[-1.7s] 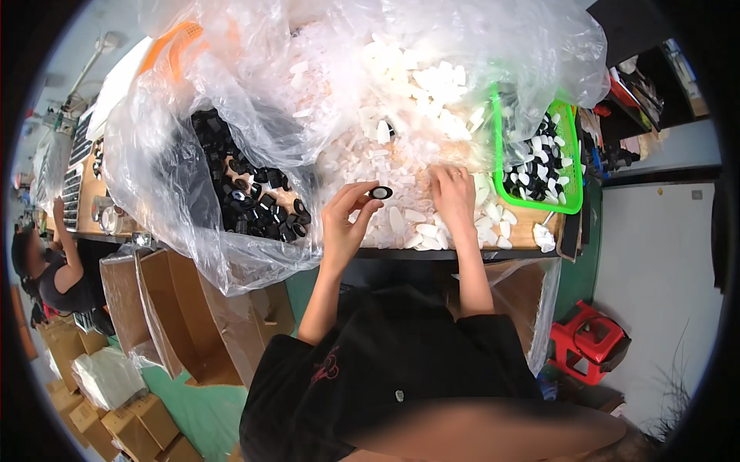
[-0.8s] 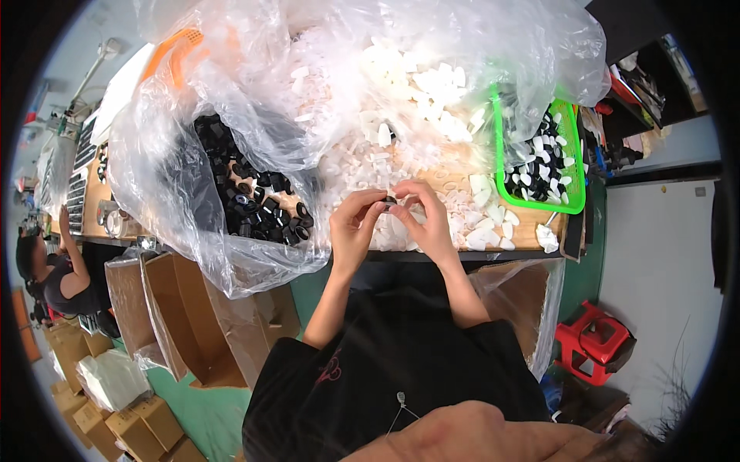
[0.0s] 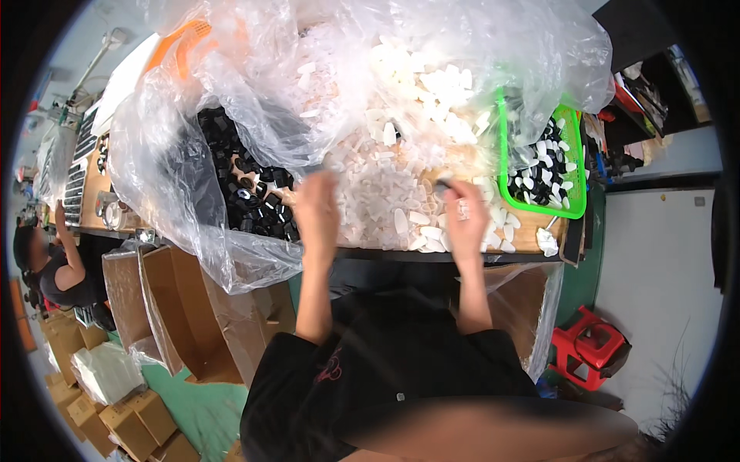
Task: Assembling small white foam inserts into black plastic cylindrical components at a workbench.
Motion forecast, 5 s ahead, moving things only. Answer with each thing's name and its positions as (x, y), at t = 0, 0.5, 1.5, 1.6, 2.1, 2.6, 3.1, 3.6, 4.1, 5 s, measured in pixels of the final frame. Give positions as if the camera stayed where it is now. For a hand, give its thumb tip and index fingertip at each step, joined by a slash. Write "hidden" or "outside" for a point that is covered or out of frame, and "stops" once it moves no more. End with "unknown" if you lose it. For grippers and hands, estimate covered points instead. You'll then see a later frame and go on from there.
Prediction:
black oval plastic collar: hidden (269, 194) (380, 190) (384, 192) (386, 193) (391, 194) (403, 191) (405, 191) (391, 208) (386, 199)
left hand: (330, 188)/(330, 179) (278, 192)/(270, 185) (372, 194)/(379, 177) (378, 196)/(385, 180) (373, 194)/(371, 178) (383, 200)/(382, 195) (368, 192)/(376, 193) (388, 198)/(389, 200) (388, 214)/(386, 200) (384, 209)/(385, 190)
right hand: (448, 195)/(451, 184) (465, 147)/(467, 144) (398, 198)/(397, 190) (398, 198)/(397, 191) (387, 205)/(405, 182) (394, 208)/(402, 195) (404, 202)/(404, 193) (408, 202)/(405, 193) (414, 208)/(409, 204) (422, 193)/(423, 185)

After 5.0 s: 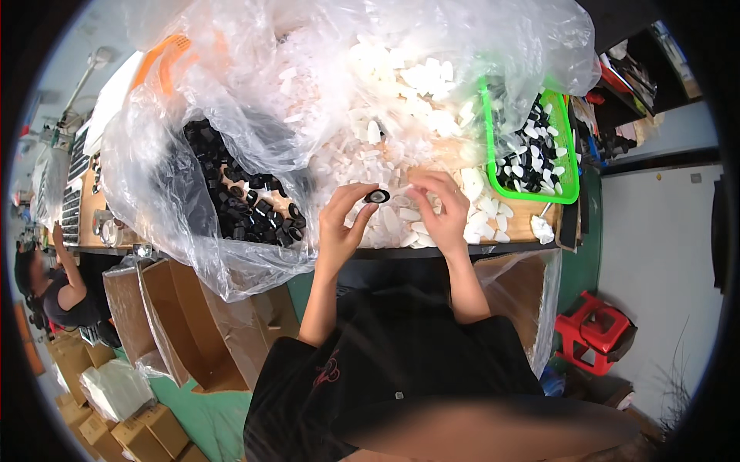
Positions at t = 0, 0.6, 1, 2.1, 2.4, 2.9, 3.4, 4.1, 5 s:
black oval plastic collar: (377, 196) (388, 200) (366, 192) (395, 198) (391, 207) (504, 162) hidden hidden hidden
black oval plastic collar: hidden hidden hidden hidden hidden hidden (278, 198) (354, 197) (377, 190)
left hand: (375, 206)/(375, 187) (387, 210)/(387, 190) (362, 203)/(360, 185) (391, 207)/(394, 194) (384, 209)/(387, 201) (290, 212)/(288, 205) (279, 199)/(277, 198) (352, 203)/(350, 185) (375, 199)/(375, 182)
right hand: (412, 188)/(412, 180) (396, 208)/(394, 200) (458, 184)/(459, 181) (395, 202)/(395, 194) (390, 209)/(389, 199) (501, 171)/(507, 161) (428, 174)/(425, 168) (401, 167)/(397, 164) (390, 193)/(397, 184)

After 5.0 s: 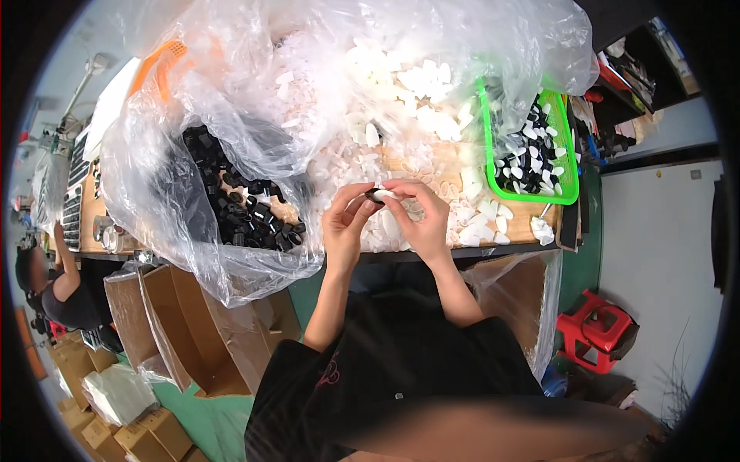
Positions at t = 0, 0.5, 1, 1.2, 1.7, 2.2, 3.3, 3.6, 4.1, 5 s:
black oval plastic collar: (373, 195) (373, 198) (375, 203) (376, 204) (382, 206) (395, 195) (393, 199) (374, 209) (373, 207) (369, 202)
white foam insert: (384, 194) (381, 196) (385, 201) (389, 203) (394, 205) (381, 207) (385, 211) (381, 209) (373, 207) (369, 202)
left hand: (371, 204)/(371, 187) (369, 205)/(371, 186) (369, 206)/(375, 189) (369, 206)/(374, 189) (377, 212)/(376, 208) (365, 206)/(371, 212) (388, 207)/(387, 202) (378, 219)/(373, 203) (374, 217)/(368, 199) (372, 211)/(365, 194)
right hand: (386, 198)/(393, 189) (383, 203)/(391, 197) (381, 212)/(390, 201) (378, 215)/(391, 200) (388, 219)/(398, 203) (399, 206)/(397, 196) (399, 208)/(398, 199) (412, 201)/(402, 202) (417, 194)/(418, 188) (399, 184)/(397, 177)

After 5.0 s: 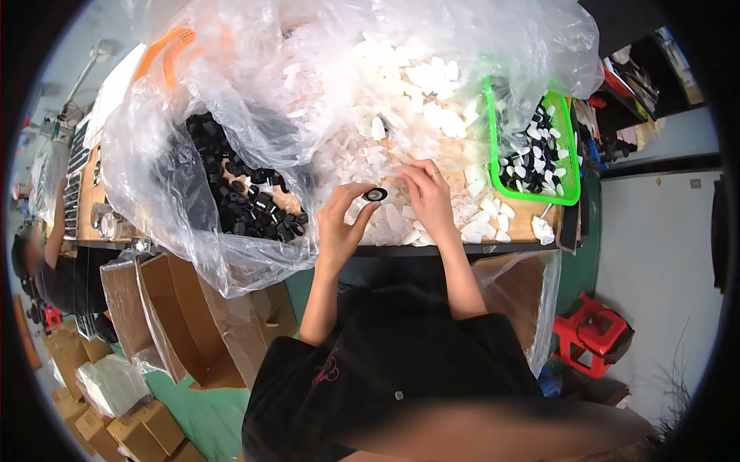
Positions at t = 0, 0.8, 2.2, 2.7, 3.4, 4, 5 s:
black oval plastic collar: (375, 194) (390, 196) (392, 199) (393, 200) (518, 166) hidden hidden
black oval plastic collar: hidden hidden hidden hidden hidden (280, 199) (368, 190)
left hand: (377, 204)/(371, 187) (389, 205)/(387, 187) (390, 209)/(391, 193) (387, 208)/(390, 193) (286, 186)/(284, 181) (285, 192)/(276, 187) (358, 192)/(365, 178)
right hand: (404, 178)/(403, 172) (402, 204)/(395, 198) (415, 215)/(402, 207) (395, 207)/(396, 190) (521, 177)/(527, 170) (414, 158)/(410, 153) (406, 175)/(408, 162)

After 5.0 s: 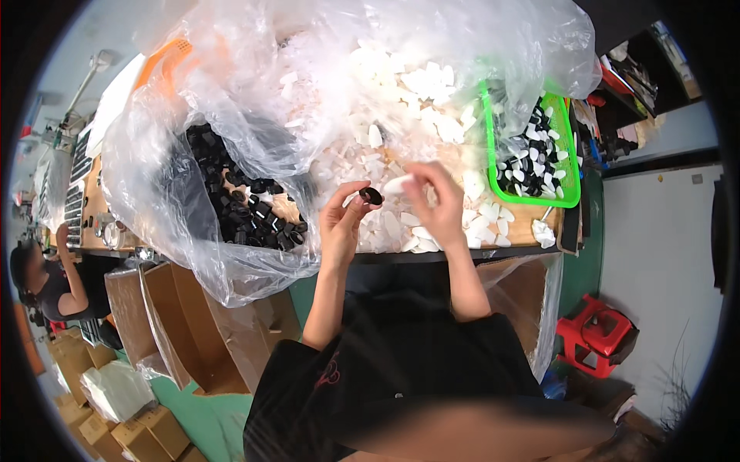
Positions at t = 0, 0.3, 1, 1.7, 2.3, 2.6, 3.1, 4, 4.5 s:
black oval plastic collar: (371, 196) (385, 197) (385, 196) (388, 199) (392, 201) (398, 199) (401, 198) (406, 197) (407, 195)
white foam insert: (397, 184) (395, 192) (393, 199) (397, 201) (405, 200) (409, 197) (388, 204) stops
left hand: (361, 199)/(368, 185) (376, 199)/(384, 185) (381, 201)/(386, 185) (382, 203)/(388, 185) (380, 207)/(380, 195) (388, 208)/(386, 209) (381, 208)/(380, 206) (387, 206)/(387, 212) (393, 204)/(397, 202)
right hand: (408, 182)/(410, 169) (398, 197)/(403, 185) (392, 206)/(398, 194) (394, 209)/(406, 191) (396, 212)/(412, 196) (401, 211)/(416, 196) (402, 211)/(413, 199) (411, 205)/(408, 198) (413, 202)/(408, 196)

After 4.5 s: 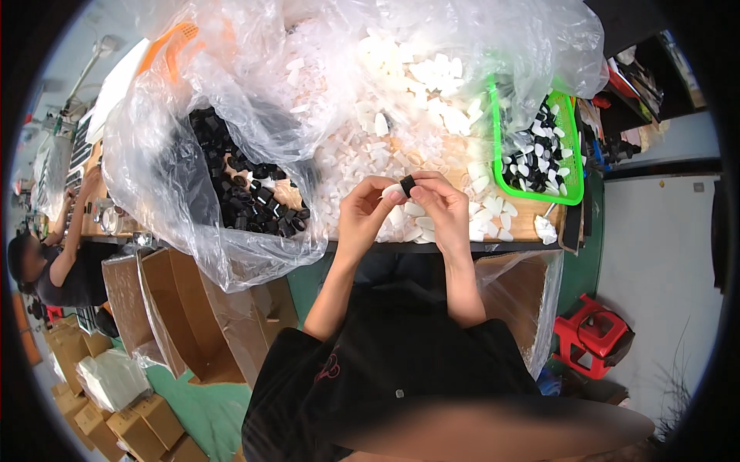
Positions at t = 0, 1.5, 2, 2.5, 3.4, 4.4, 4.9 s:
black oval plastic collar: (407, 185) (365, 194) (376, 190) (392, 192) (377, 195) (386, 189) (395, 193)
white foam insert: (392, 192) (365, 194) (376, 192) (376, 193) (377, 195) hidden hidden
left hand: (393, 193)/(397, 191) (366, 204)/(363, 187) (378, 204)/(373, 184) (394, 203)/(391, 182) (380, 206)/(375, 188) (386, 204)/(384, 182) (388, 201)/(391, 187)
right hand: (413, 191)/(408, 186) (458, 170)/(456, 165) (417, 169)/(412, 163) (407, 195)/(404, 190) (451, 140)/(449, 132) (411, 191)/(411, 181) (393, 203)/(392, 188)

